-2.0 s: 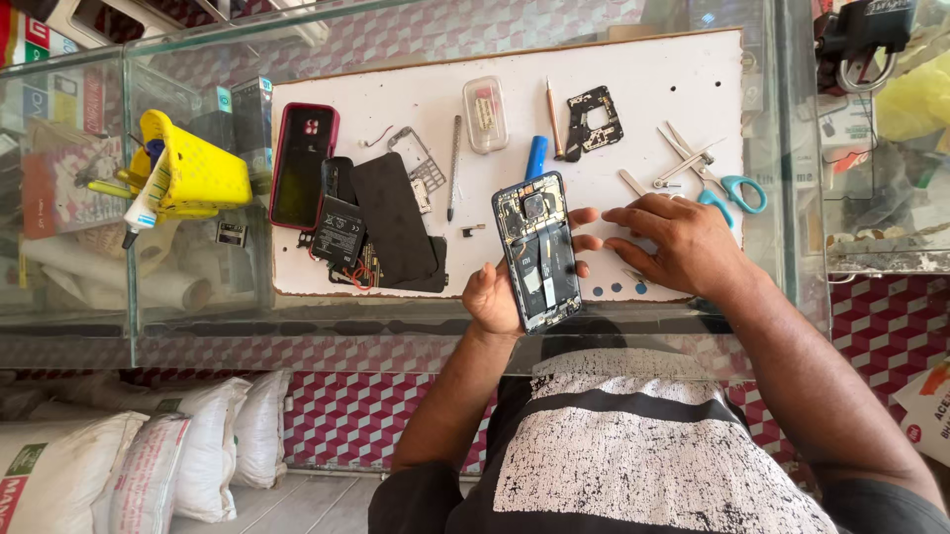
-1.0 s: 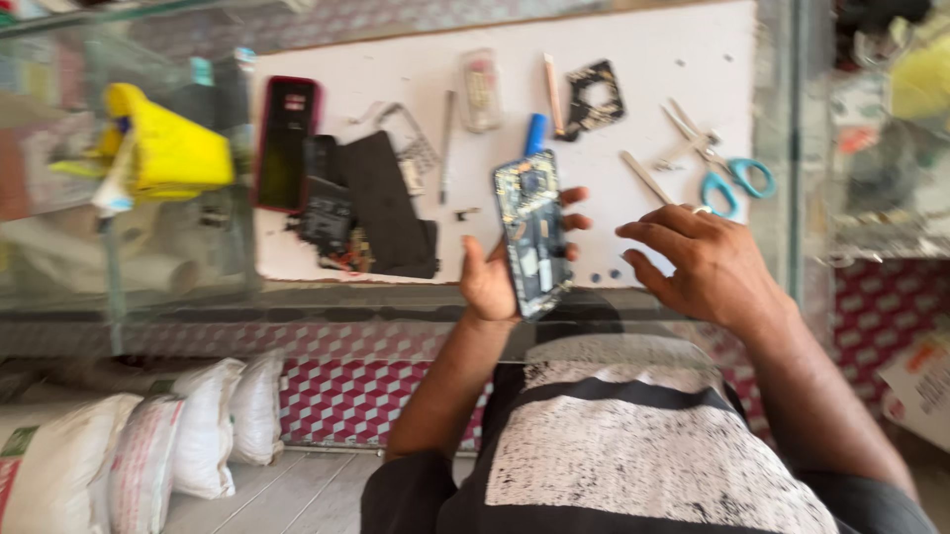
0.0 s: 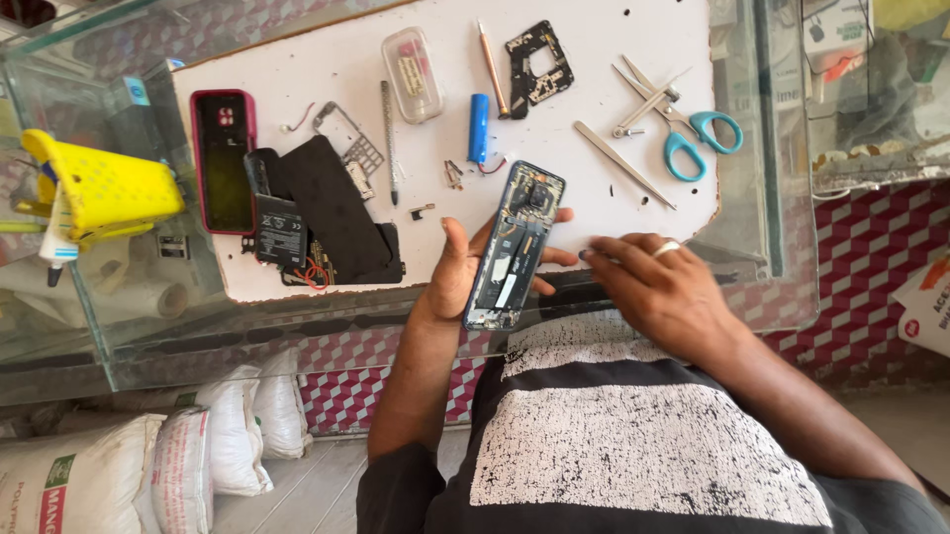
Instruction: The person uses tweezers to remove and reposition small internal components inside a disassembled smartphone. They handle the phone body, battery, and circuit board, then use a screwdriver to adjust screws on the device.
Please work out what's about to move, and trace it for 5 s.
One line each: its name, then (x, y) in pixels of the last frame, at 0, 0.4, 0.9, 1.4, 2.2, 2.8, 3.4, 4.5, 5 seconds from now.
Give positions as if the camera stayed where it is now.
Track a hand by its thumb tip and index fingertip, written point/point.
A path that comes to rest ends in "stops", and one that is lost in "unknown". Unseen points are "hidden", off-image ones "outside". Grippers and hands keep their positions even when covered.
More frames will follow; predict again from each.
opened smartphone body: (514, 246) (512, 244) (525, 258) (571, 291) stops
small metal pry blade: (615, 233) (629, 228) (647, 222) (635, 235) hidden hidden (589, 252) stops
left hand: (441, 223)/(542, 195) (445, 220)/(540, 194) (512, 257)/(565, 216) (569, 284)/(617, 253) (568, 277)/(615, 258) (570, 271)/(614, 258) stops
right hand: (608, 279)/(589, 249) (624, 289)/(586, 259) (655, 228)/(649, 210) (646, 237)/(641, 229) (614, 262)/(598, 247) (618, 267)/(600, 244) (604, 271)/(592, 251) stops

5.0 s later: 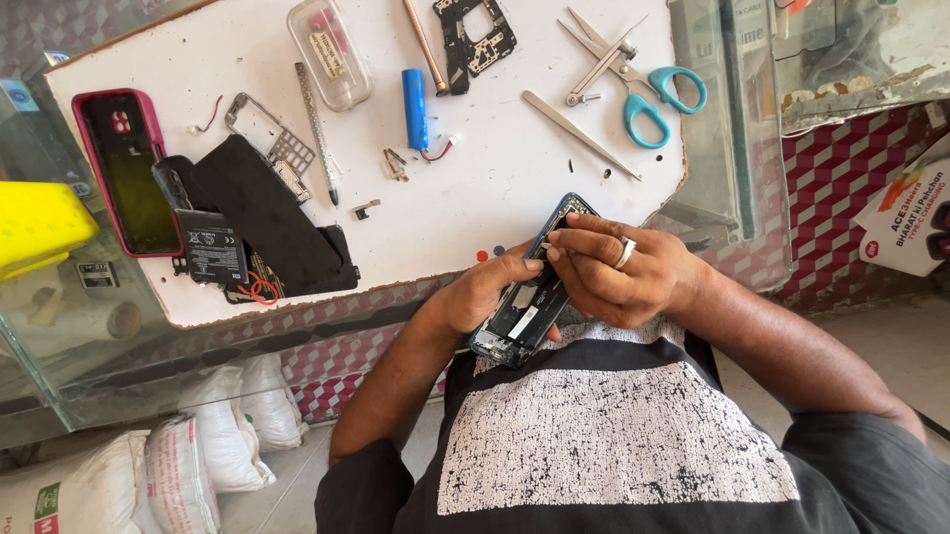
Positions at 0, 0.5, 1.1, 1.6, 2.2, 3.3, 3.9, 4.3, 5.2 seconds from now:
left hand: (532, 257)/(575, 241) (533, 261)/(581, 252) (536, 261)/(582, 255) (536, 260)/(579, 249) (530, 261)/(573, 244) (529, 263)/(575, 244) (518, 272)/(581, 245) (498, 281)/(565, 235) (521, 282)/(565, 246)
right hand: (570, 264)/(554, 249) (576, 264)/(556, 243) (578, 263)/(554, 244) (573, 263)/(552, 249) (568, 260)/(548, 252) (563, 265)/(548, 247) (632, 193)/(618, 201) (620, 212)/(617, 204) (549, 262)/(530, 248)

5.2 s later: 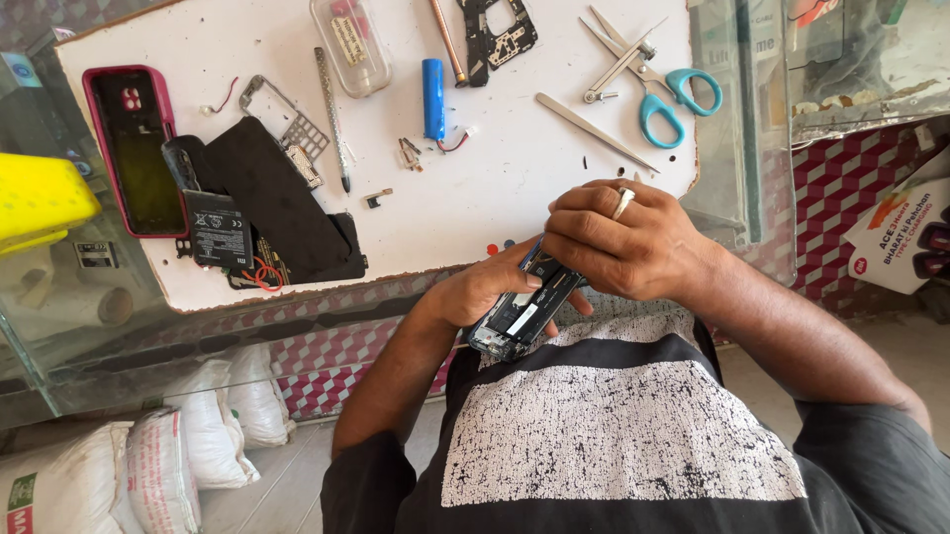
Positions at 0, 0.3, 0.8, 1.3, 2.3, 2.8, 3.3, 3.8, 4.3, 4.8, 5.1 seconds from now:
opened smartphone body: (534, 282) (537, 280) (541, 273) (509, 247) (494, 222) (496, 225) (497, 234) (496, 226) (497, 220) (473, 228) (463, 228)
left hand: (535, 273)/(579, 241) (536, 271)/(580, 245) (530, 277)/(590, 233) (501, 274)/(492, 153) (535, 281)/(363, 193) (538, 290)/(381, 196) (520, 303)/(431, 198) (532, 291)/(399, 193) (542, 277)/(369, 204) (516, 276)/(368, 210) (507, 270)/(355, 212)
right hand: (566, 254)/(548, 238) (569, 246)/(551, 233) (622, 190)/(621, 192) (613, 203)/(606, 195) (573, 260)/(550, 169) (573, 250)/(546, 164) (574, 249)/(548, 168) (573, 247)/(549, 164) (574, 246)/(550, 165) (614, 221)/(626, 150) (633, 222)/(628, 202)

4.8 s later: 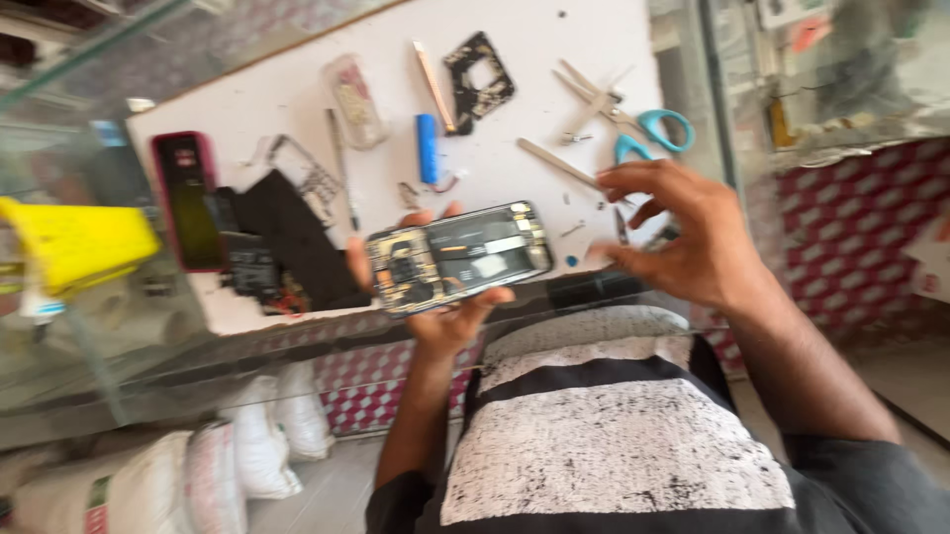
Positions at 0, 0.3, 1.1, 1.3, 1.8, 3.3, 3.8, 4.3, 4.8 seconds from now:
opened smartphone body: (459, 258) (452, 258) (451, 261) (456, 260) (463, 259) (506, 267) stops
small metal pry blade: hidden (644, 226) (619, 241) (629, 248) hidden (522, 280) stops
left hand: (500, 302)/(365, 244) (494, 295)/(356, 247) (490, 304)/(358, 249) (496, 303)/(367, 249) (503, 303)/(371, 248) (521, 322)/(419, 245) (522, 326)/(418, 245) (529, 329)/(423, 247) (534, 329)/(427, 253)
right hand: (594, 249)/(598, 183) (621, 248)/(613, 230) (635, 271)/(625, 254) (657, 253)/(642, 240) (654, 242)/(643, 229) (524, 313)/(517, 296) (534, 310)/(522, 295) (540, 315)/(521, 295) (537, 318)/(523, 301)

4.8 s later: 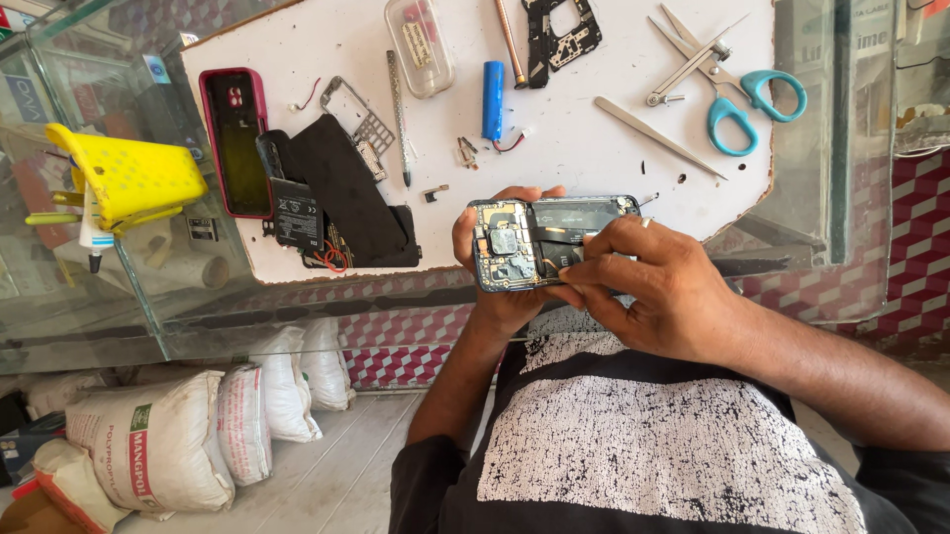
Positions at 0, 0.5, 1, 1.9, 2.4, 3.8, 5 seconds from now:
left hand: (577, 305)/(470, 214) (577, 308)/(469, 218) (573, 310)/(468, 217) (572, 308)/(470, 218) (571, 307)/(476, 224) (571, 303)/(474, 222) (551, 294)/(451, 193)

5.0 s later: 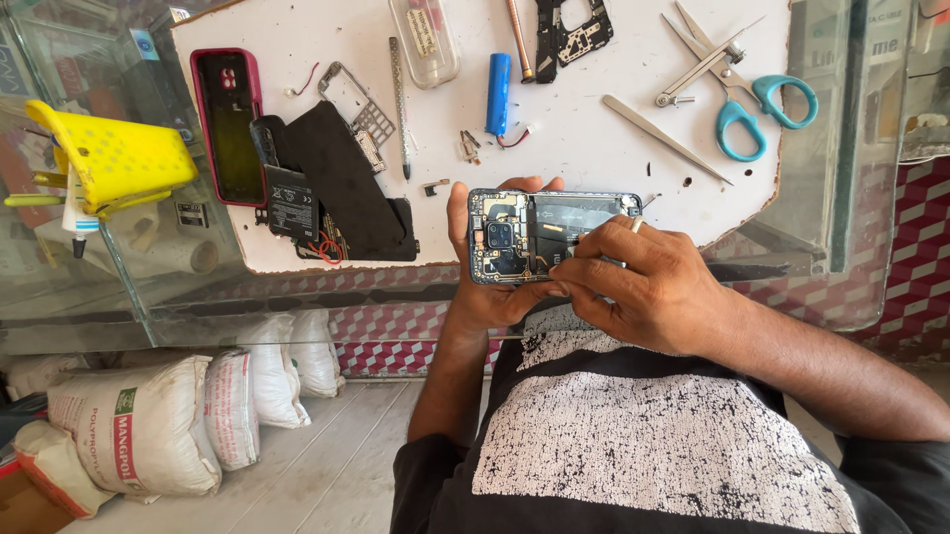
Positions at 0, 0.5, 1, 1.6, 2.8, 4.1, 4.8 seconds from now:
left hand: (556, 291)/(458, 185) (557, 293)/(452, 183) (556, 283)/(452, 187) (538, 273)/(439, 184) (554, 286)/(464, 193) (554, 282)/(475, 185) (554, 278)/(470, 179)
right hand: (574, 291)/(561, 274) (572, 290)/(560, 269) (577, 270)/(563, 251) (573, 274)/(559, 257) stops

